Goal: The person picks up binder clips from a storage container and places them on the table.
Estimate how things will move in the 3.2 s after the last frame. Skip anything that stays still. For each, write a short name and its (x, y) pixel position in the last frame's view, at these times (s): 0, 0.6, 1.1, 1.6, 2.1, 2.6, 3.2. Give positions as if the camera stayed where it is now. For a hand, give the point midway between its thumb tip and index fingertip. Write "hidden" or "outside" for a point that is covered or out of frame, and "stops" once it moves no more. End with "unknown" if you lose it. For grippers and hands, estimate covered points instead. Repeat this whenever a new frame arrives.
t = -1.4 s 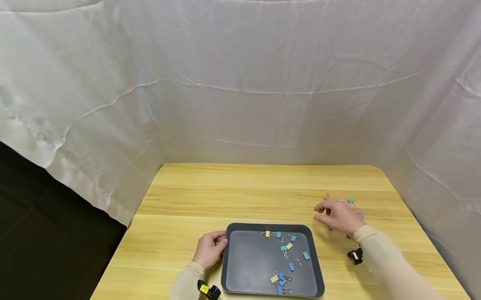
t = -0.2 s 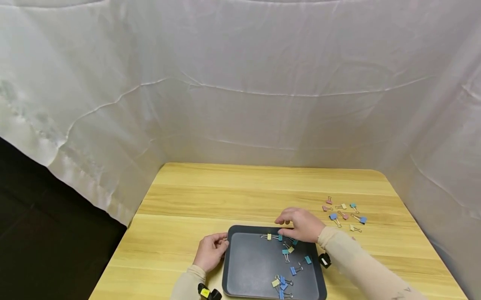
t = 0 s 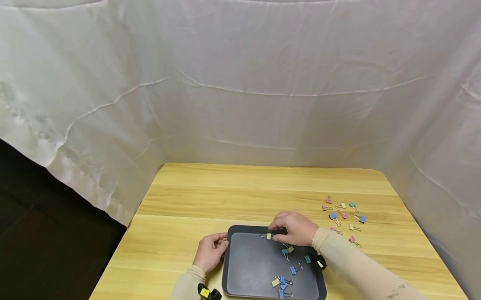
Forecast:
yellow binder clip: (276, 283) (276, 283) (276, 285) (268, 279) (267, 272) (267, 267) hidden
blue binder clip: (282, 294) (282, 294) (282, 294) (271, 287) (270, 280) stops
right hand: (272, 234) (271, 275) (278, 287) (271, 280) (267, 274) (268, 267) unknown

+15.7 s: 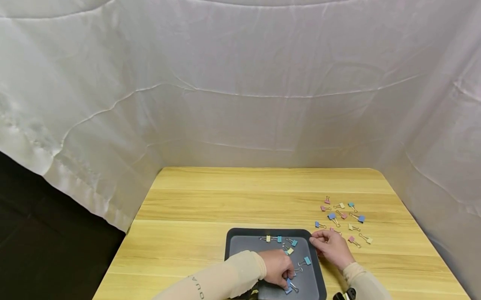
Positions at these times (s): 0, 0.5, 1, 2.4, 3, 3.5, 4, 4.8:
blue binder clip: (288, 282) (280, 260) (239, 223) (186, 230) hidden hidden (186, 230) (186, 230)
left hand: (289, 285) (281, 262) (241, 227) (188, 232) (198, 227) (227, 229) (259, 243) (288, 283)

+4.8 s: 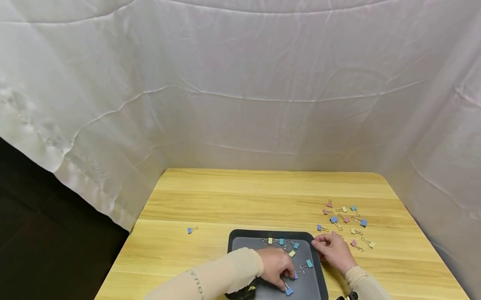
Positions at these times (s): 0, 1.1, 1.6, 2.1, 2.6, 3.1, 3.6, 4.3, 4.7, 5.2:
blue binder clip: (289, 292) (290, 288) (281, 270) (257, 237) (225, 217) (196, 210) (184, 218) (184, 223) stops
left hand: (290, 285) (289, 290) (282, 270) (258, 239) (226, 219) (197, 213) (186, 220) (185, 225) (187, 221) (210, 213)

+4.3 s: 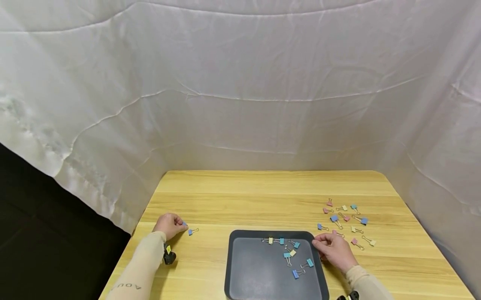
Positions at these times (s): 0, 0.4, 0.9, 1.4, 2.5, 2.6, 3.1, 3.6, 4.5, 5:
teal binder clip: (286, 255) (286, 255) (286, 255) (286, 255) (287, 256) (289, 257) (289, 262) (284, 255) (240, 216) (210, 216)
left hand: (186, 226) (188, 223) (210, 214) (246, 220) (289, 258) (290, 261) (289, 265) (284, 258) (243, 218) (214, 218)

